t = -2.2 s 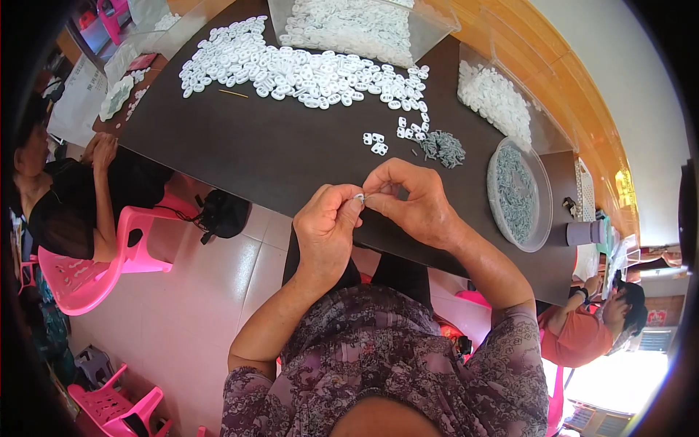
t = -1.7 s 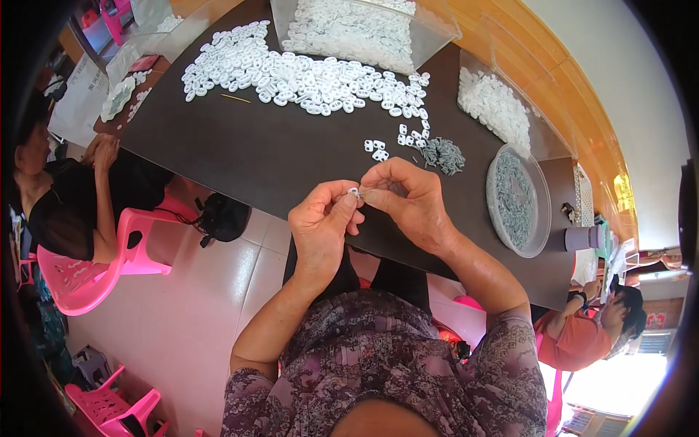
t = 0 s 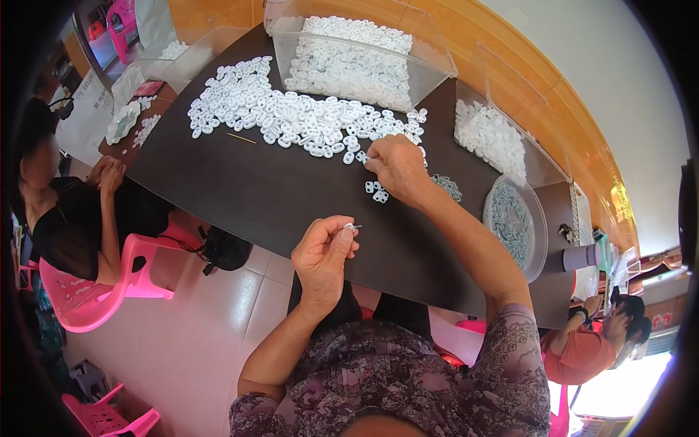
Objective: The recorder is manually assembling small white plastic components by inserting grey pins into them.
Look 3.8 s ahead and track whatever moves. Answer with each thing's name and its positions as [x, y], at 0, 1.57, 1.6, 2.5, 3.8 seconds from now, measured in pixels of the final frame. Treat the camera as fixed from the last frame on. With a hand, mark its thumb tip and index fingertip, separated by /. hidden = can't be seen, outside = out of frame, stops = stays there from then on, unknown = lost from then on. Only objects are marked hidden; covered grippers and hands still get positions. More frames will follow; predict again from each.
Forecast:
white two-hole plastic insert: [348, 227] [355, 248] [356, 250] [353, 251] [364, 254]
white oval plastic shell: [366, 160] [373, 239] [373, 239] [366, 240] [363, 246]
small grey pin: [357, 226] [365, 247] [366, 248] [361, 249] hidden
left hand: [349, 230]/[351, 221] [356, 254]/[356, 235] [357, 254]/[357, 236] [358, 253]/[357, 239] [355, 250]/[355, 230]
right hand: [371, 161]/[376, 158] [381, 239]/[370, 232] [381, 239]/[369, 230] [376, 241]/[368, 236] [368, 264]/[367, 239]

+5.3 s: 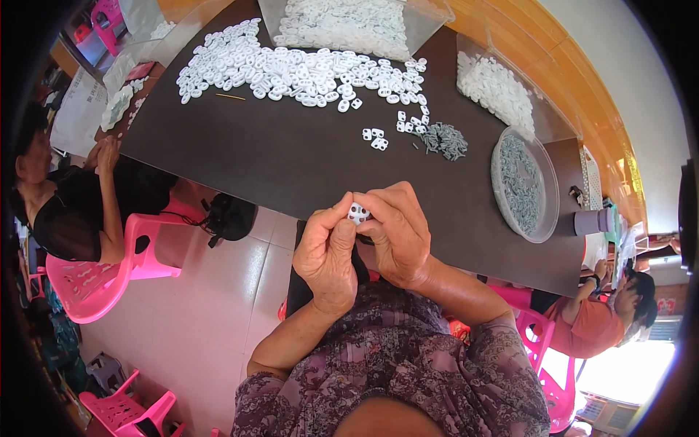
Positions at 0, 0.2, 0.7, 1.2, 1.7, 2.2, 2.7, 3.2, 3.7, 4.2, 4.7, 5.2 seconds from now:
white two-hole plastic insert: [357, 217] [352, 215] [355, 219] [352, 221] [350, 213] [351, 232] [348, 234] [343, 228] [345, 232] [347, 234] [346, 239] [344, 230]
white oval plastic shell: [358, 210] [353, 208] [355, 213] [352, 215] [351, 208] [352, 225] [349, 228] [341, 221] [344, 225] [344, 227] [347, 233] [344, 226]
left hand: [349, 222]/[348, 200] [342, 220]/[342, 202] [341, 224]/[341, 206] [342, 226]/[342, 208] [340, 216]/[341, 204] [337, 236]/[339, 221] [339, 238]/[335, 227] [326, 232]/[328, 210] [334, 233]/[333, 213] [333, 235]/[334, 212] [335, 243]/[334, 220] [335, 234]/[332, 216]
right hand: [359, 223]/[363, 196] [353, 218]/[358, 194] [355, 220]/[359, 199] [354, 220]/[356, 201] [354, 213]/[355, 199] [349, 234]/[355, 210] [345, 237]/[352, 217] [341, 236]/[348, 203] [342, 238]/[351, 210] [338, 242]/[349, 216] [337, 244]/[350, 219] [338, 233]/[348, 214]

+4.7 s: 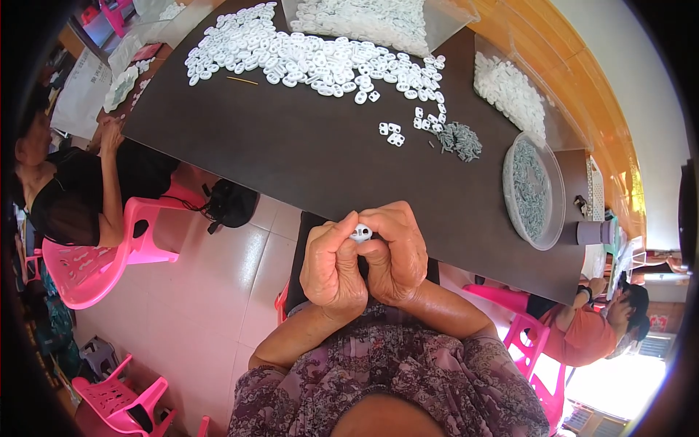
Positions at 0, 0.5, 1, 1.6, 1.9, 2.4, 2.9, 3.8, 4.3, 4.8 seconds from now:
white two-hole plastic insert: [360, 237] [357, 228] [355, 243] [406, 195] [551, 89] hidden hidden hidden hidden hidden
white oval plastic shell: [362, 231] [357, 223] [354, 238] [404, 194] [550, 87] hidden hidden hidden hidden hidden
white two-hole plastic insert: [383, 129] [383, 129] [383, 129] [383, 129] [383, 129] [380, 138] [375, 148] [355, 154] [349, 161] [353, 163]
left hand: [349, 240]/[348, 216] [348, 231]/[346, 211] [344, 249]/[342, 226] [359, 206]/[365, 184] [365, 142]/[373, 129] [370, 129]/[371, 123] [368, 143]/[371, 140] [355, 155]/[358, 152] [350, 162]/[352, 155] unknown
right hand: [350, 242]/[366, 217] [350, 230]/[364, 212] [346, 246]/[358, 229] [416, 199]/[421, 186] [555, 94]/[558, 87] [547, 78]/[546, 77] [421, 142]/[419, 134] [382, 100]/[379, 95] [453, 112]/[451, 104] [432, 145]/[436, 144]

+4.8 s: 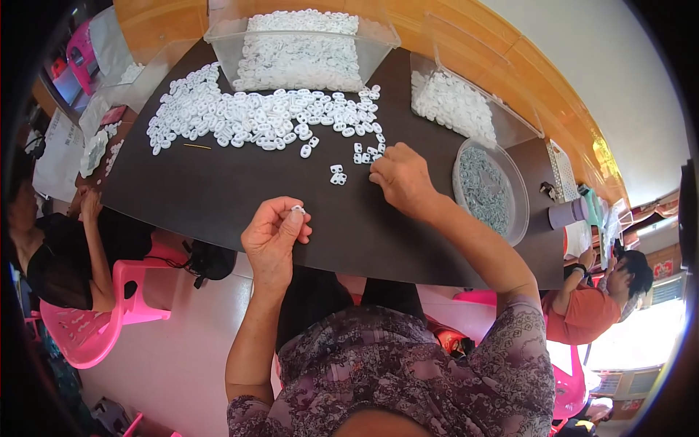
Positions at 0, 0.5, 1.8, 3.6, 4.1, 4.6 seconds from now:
white two-hole plastic insert: [299, 210] [302, 212] [324, 238] [307, 220] [304, 224] [306, 233]
white oval plastic shell: [306, 151] [306, 151] [306, 151] [307, 163] [323, 203] [323, 218]
small grey pin: hidden hidden [329, 235] [317, 217] [314, 221] [315, 228]
right hand: [376, 174]/[380, 172] [365, 191]/[367, 189] [333, 233]/[331, 225] [313, 162]/[309, 158] [331, 195]/[324, 198] [331, 212]/[321, 211]

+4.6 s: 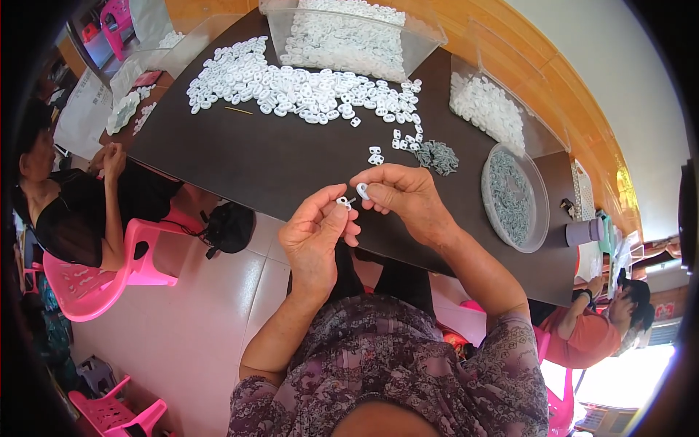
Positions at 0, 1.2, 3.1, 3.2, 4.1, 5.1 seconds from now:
white two-hole plastic insert: [343, 202] [346, 208] [348, 208] [348, 208] [352, 214] [355, 212]
white oval plastic shell: [363, 190] [355, 196] [354, 201] stops
left hand: [342, 205]/[344, 190] [350, 212]/[349, 198] [350, 207]/[346, 188] [351, 208]/[346, 188] [353, 217]/[349, 192] [346, 212]/[348, 192]
right hand: [369, 188]/[358, 186] [366, 197]/[356, 188] [366, 203]/[356, 193] [366, 203]/[356, 194] [368, 205]/[360, 195] [359, 222]/[359, 195]

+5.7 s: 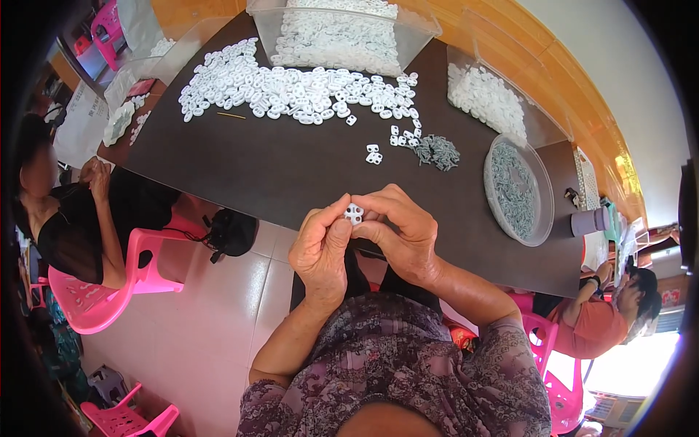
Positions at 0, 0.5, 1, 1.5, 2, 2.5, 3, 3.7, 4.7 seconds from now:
white two-hole plastic insert: [354, 219] [355, 219] [354, 222] [353, 225] [351, 232] [351, 235] [348, 235] hidden hidden
white oval plastic shell: [354, 211] [355, 212] [354, 214] [354, 220] [349, 224] [351, 229] [348, 231] hidden hidden
left hand: [349, 220]/[344, 197] [346, 220]/[347, 203] [343, 221]/[343, 201] [344, 227]/[343, 208] [337, 232]/[342, 214] [340, 235]/[344, 220] [337, 235]/[342, 223] [346, 195]/[348, 183] [341, 138]/[343, 134]
right hand: [360, 228]/[359, 202] [360, 226]/[356, 203] [359, 231]/[360, 208] [357, 228]/[360, 206] [347, 239]/[357, 210] [349, 239]/[356, 217] [344, 237]/[352, 219] [504, 116]/[506, 111] [451, 120]/[451, 112]

